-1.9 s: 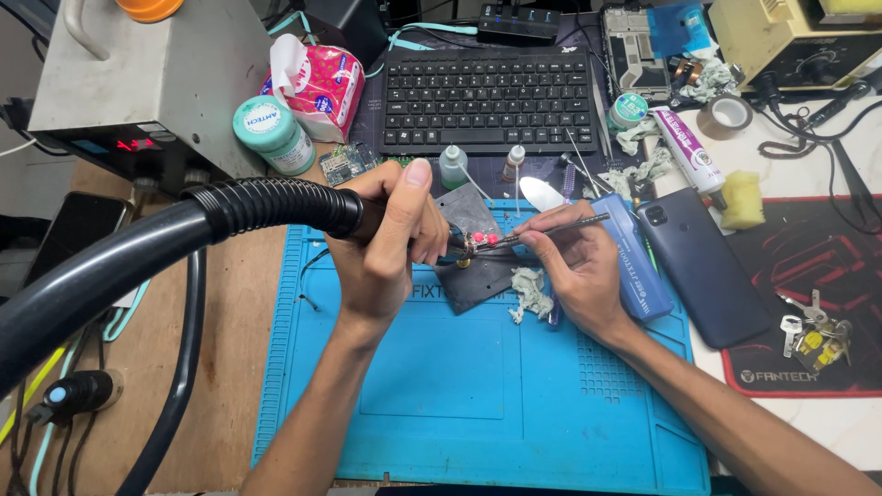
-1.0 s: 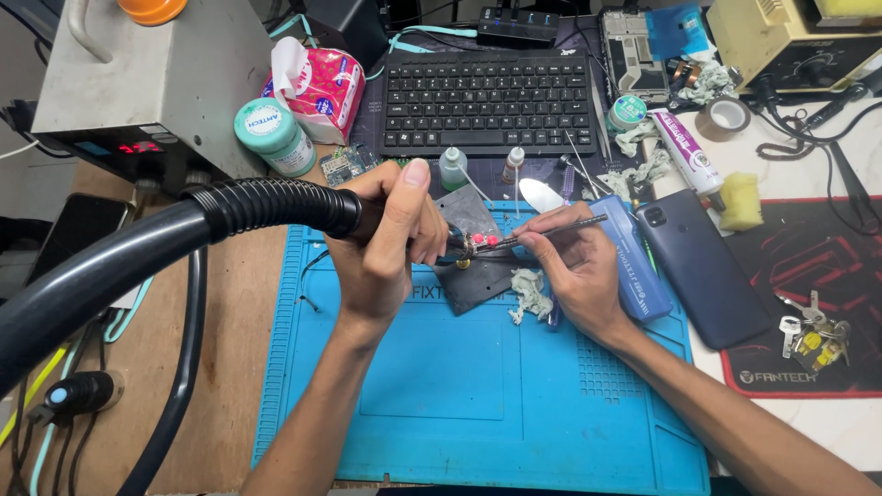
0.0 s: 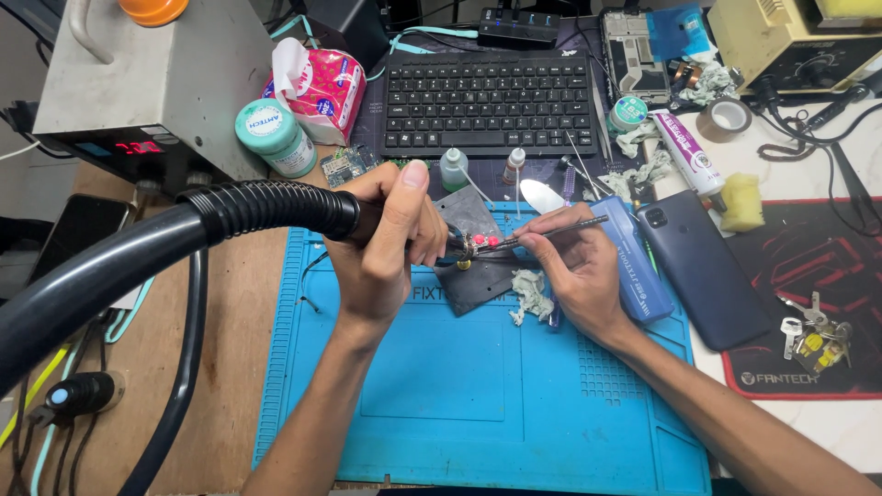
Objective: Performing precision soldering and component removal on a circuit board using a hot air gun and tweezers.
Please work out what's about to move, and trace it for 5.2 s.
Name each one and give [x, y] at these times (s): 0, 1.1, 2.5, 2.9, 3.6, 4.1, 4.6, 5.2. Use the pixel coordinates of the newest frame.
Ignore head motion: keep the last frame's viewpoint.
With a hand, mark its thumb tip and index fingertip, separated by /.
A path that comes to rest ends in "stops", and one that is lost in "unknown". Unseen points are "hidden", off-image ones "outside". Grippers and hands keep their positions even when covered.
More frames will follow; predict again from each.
black hot air gun with hose: [351, 218] [345, 209] [353, 219] [378, 202] [391, 198] stops
left hand: [421, 166]/[417, 241] [414, 161]/[411, 237] [424, 165]/[418, 244] [456, 155]/[440, 235] [468, 156]/[447, 234] stops

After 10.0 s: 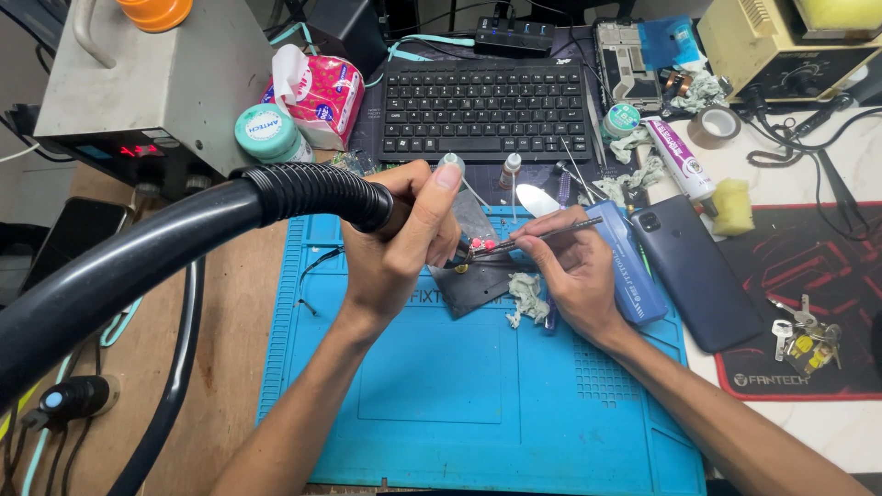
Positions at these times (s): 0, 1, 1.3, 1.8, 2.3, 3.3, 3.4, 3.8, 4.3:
black hot air gun with hose: [383, 209] [369, 202] [367, 202] [366, 203] [370, 205] [383, 210] stops
left hand: [458, 168]/[440, 244] [441, 161]/[427, 236] [441, 159]/[426, 236] [439, 159]/[426, 237] [442, 162]/[429, 238] [457, 168]/[440, 244] stops

